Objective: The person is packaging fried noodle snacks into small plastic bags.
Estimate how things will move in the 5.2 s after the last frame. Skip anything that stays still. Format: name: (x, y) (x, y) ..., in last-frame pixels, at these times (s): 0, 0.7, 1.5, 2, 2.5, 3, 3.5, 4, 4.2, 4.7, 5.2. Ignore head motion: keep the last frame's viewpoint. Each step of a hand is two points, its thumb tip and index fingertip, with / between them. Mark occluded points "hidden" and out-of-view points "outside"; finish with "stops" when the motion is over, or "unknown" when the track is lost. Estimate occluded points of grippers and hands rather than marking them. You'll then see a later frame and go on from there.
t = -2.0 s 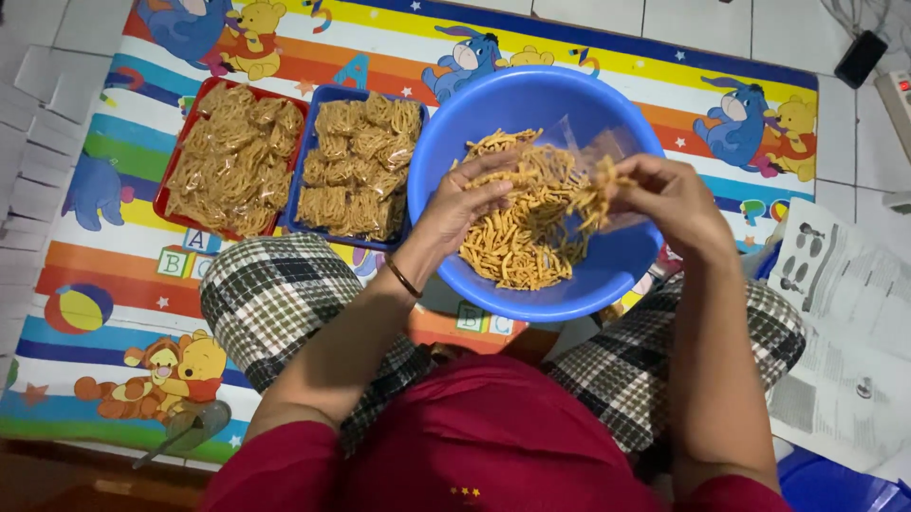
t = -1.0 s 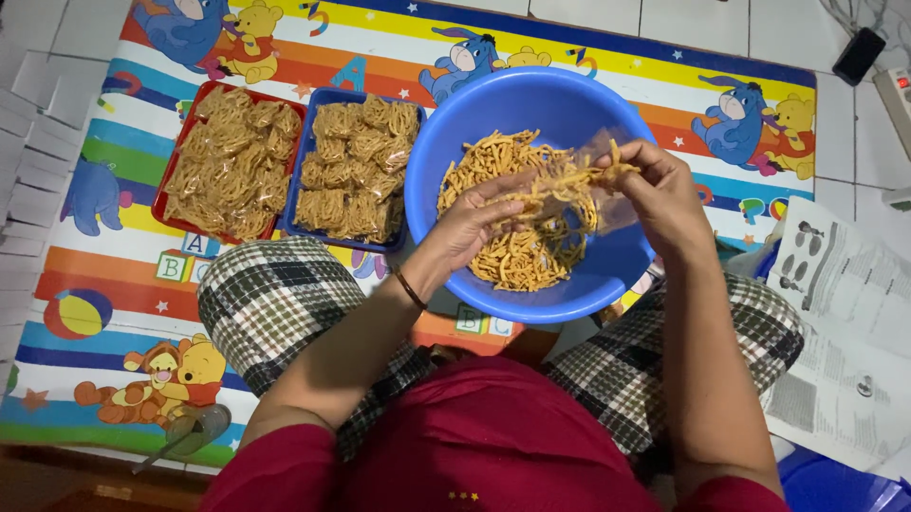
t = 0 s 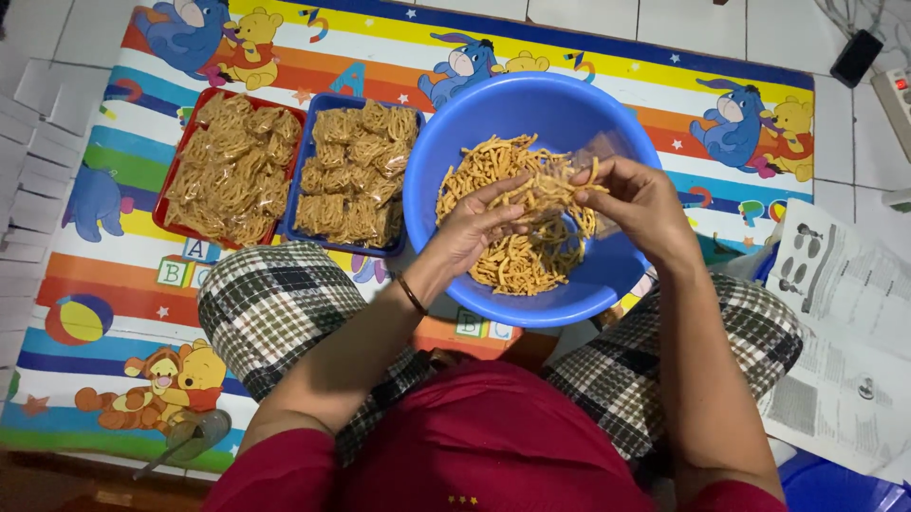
small clear plastic bag of noodle snacks: (538, 196) (535, 202) (546, 209) (531, 216) (532, 203) (528, 199) (530, 199) (529, 206) (532, 203) (528, 213) (530, 203)
left hand: (521, 211)/(525, 180) (516, 204)/(524, 185) (516, 210)/(524, 200) (501, 184)/(535, 190) (487, 171)/(532, 174) (488, 174)/(523, 174) (490, 174)/(524, 175) (498, 180)/(533, 180) (502, 184)/(532, 179) (513, 198)/(533, 186) (506, 183)/(533, 169)
right hand: (573, 199)/(581, 179) (573, 198)/(576, 176) (608, 191)/(598, 176) (577, 195)/(572, 176) (584, 176)/(601, 164) (586, 188)/(589, 171) (604, 188)/(614, 168) (573, 197)/(570, 183) (582, 202)/(586, 186) (558, 216)/(566, 201) (565, 207)/(576, 197)

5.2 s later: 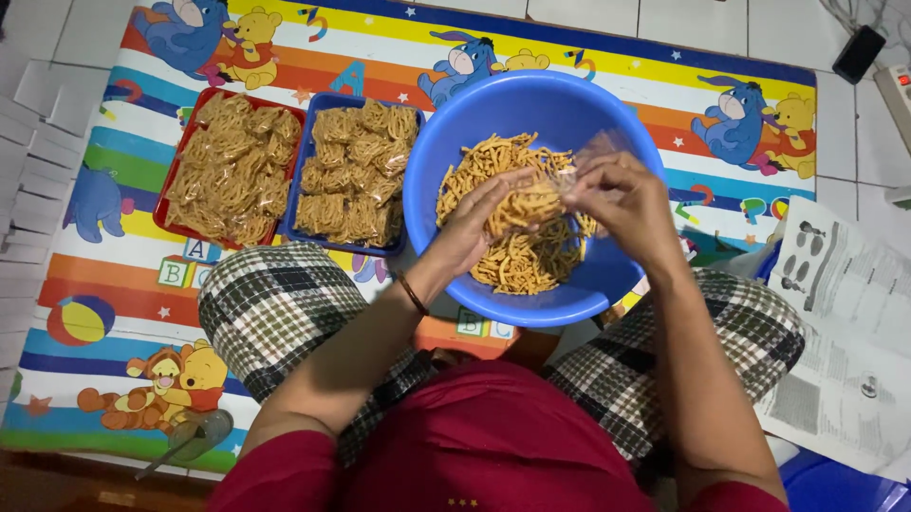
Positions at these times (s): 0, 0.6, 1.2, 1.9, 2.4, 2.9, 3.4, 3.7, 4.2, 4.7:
small clear plastic bag of noodle snacks: (530, 203) (525, 212) (531, 205) (528, 210) (524, 205) (517, 164) (517, 162) (532, 181) (535, 195) (527, 199)
fried noodle stick: hidden hidden hidden hidden hidden hidden (518, 247) (616, 168) hidden hidden
left hand: (506, 183)/(533, 169) (502, 184)/(537, 183) (518, 205)/(535, 184) (518, 200)/(536, 178) (523, 214)/(532, 183) (491, 168)/(505, 146) (499, 182)/(503, 147) (514, 203)/(516, 165) (527, 216)/(533, 180) (525, 219)/(528, 184)
right hand: (565, 208)/(576, 197) (553, 200)/(565, 191) (573, 206)/(578, 193) (559, 203)/(565, 190) (568, 198)/(577, 180) (503, 273)/(495, 261) (534, 251)/(526, 238) (613, 171)/(638, 152) (578, 180)/(578, 173) (554, 190)/(573, 174)

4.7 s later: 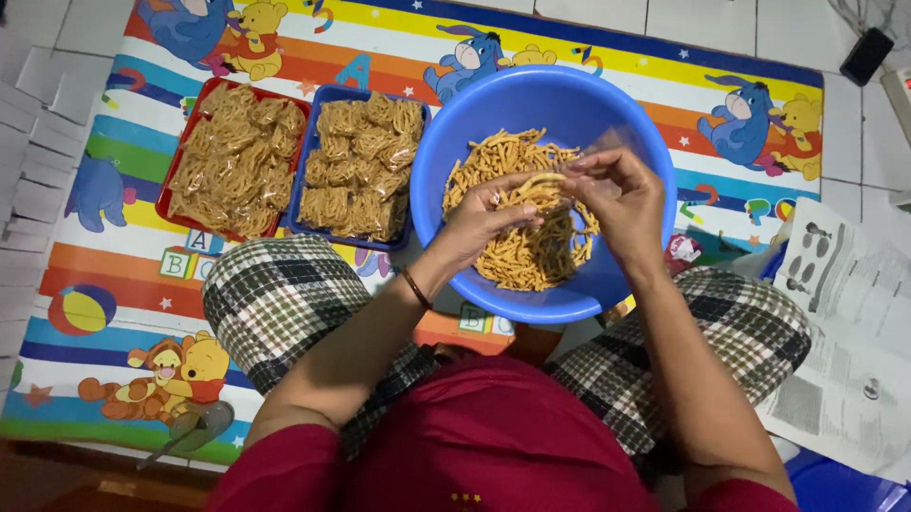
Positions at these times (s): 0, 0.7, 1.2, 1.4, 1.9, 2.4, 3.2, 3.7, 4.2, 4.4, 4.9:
small clear plastic bag of noodle snacks: (532, 193) (524, 163) (524, 175) (531, 177) (537, 189) (517, 164) (533, 173) (541, 190) (533, 194) (521, 193) (518, 161)
fried noodle stick: hidden hidden (599, 165) (615, 146) (567, 162) hidden hidden hidden hidden hidden hidden
left hand: (530, 213)/(533, 178) (514, 188)/(512, 149) (516, 194)/(517, 155) (519, 201)/(524, 160) (524, 213)/(528, 177) (509, 187)/(504, 151) (516, 195)/(515, 160) (529, 212)/(531, 179) (529, 215)/(530, 185) (527, 211)/(527, 179) (511, 186)/(502, 146)
right hand: (560, 184)/(580, 168) (523, 240)/(510, 224) (615, 168)/(630, 158) (642, 152)/(667, 141) (583, 167)/(606, 154) (576, 190)/(570, 187) (627, 161)/(643, 135) (592, 171)/(610, 163) (562, 183)/(584, 158) (555, 186)/(566, 155) (534, 226)/(534, 210)

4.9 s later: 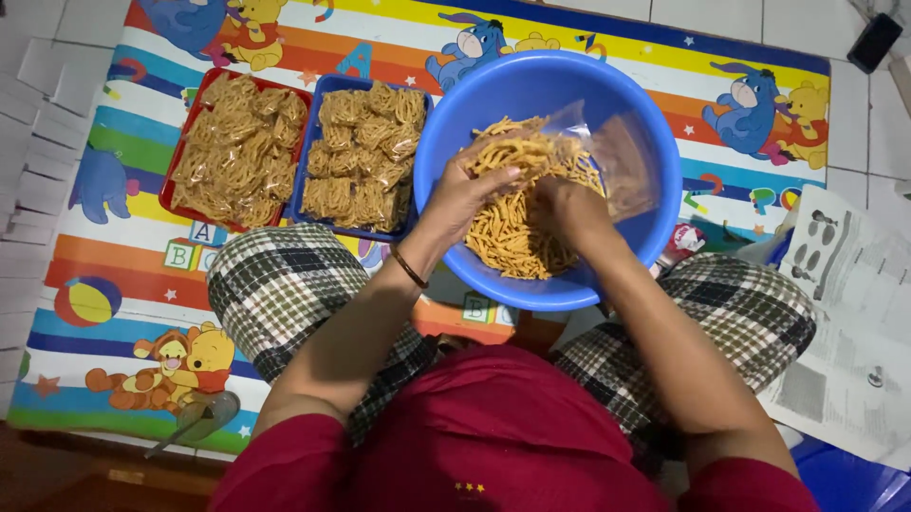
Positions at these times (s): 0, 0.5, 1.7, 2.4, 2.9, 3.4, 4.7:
small clear plastic bag of noodle snacks: (524, 149) (524, 153) (538, 176) (531, 173) (519, 151) (523, 157) (537, 182)
left hand: (516, 175)/(508, 135) (517, 178)/(509, 140) (533, 195)/(530, 157) (523, 192)/(524, 161) (512, 166)/(510, 136) (520, 173)/(519, 136) (537, 196)/(537, 165)
right hand: (540, 216)/(540, 200) (608, 163)/(614, 152) (605, 158)/(617, 143) (581, 170)/(580, 157) (521, 235)/(509, 234) (589, 201)/(585, 185) (569, 175)/(582, 158)

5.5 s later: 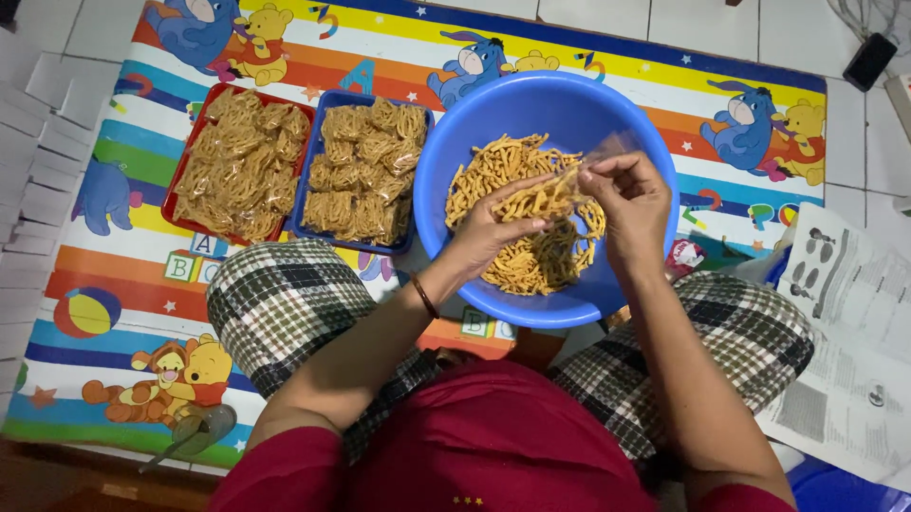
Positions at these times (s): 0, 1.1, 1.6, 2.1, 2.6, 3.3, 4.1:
small clear plastic bag of noodle snacks: (538, 198) (526, 191) (509, 151) (485, 134) (494, 135) (506, 155) (526, 189)
left hand: (545, 226)/(544, 176) (536, 209)/(537, 174) (498, 159)/(503, 133) (465, 140)/(473, 116) (469, 141)/(480, 115) (502, 179)/(496, 131) (532, 211)/(531, 171)
right hand: (578, 174)/(599, 172) (571, 186)/(562, 177) (586, 175)/(577, 158) (520, 228)/(521, 219) (507, 233)/(514, 220) (624, 164)/(627, 151) (552, 184)/(558, 172)

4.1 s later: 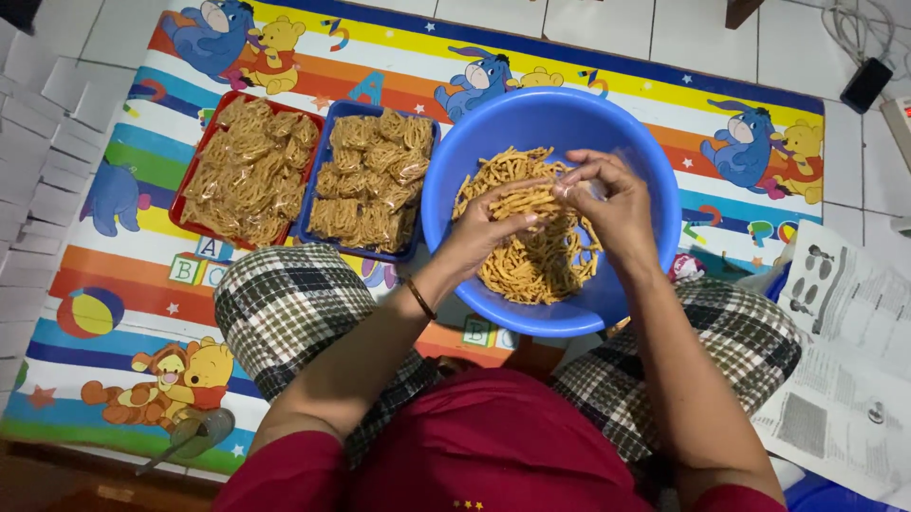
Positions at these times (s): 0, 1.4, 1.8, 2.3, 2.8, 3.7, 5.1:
small clear plastic bag of noodle snacks: (530, 199) (484, 151) (484, 150) (487, 151) (491, 154) (507, 167) (520, 193)
left hand: (535, 221)/(534, 182) (485, 171)/(478, 131) (484, 169)/(476, 130) (488, 169)/(481, 131) (492, 175)/(485, 138) (490, 180)/(494, 163) (532, 217)/(531, 169)
right hand: (554, 194)/(561, 183) (505, 235)/(500, 216) (526, 259)/(525, 241) (498, 250)/(488, 247) (530, 239)/(522, 232) (547, 229)/(539, 214) (553, 181)/(558, 171)

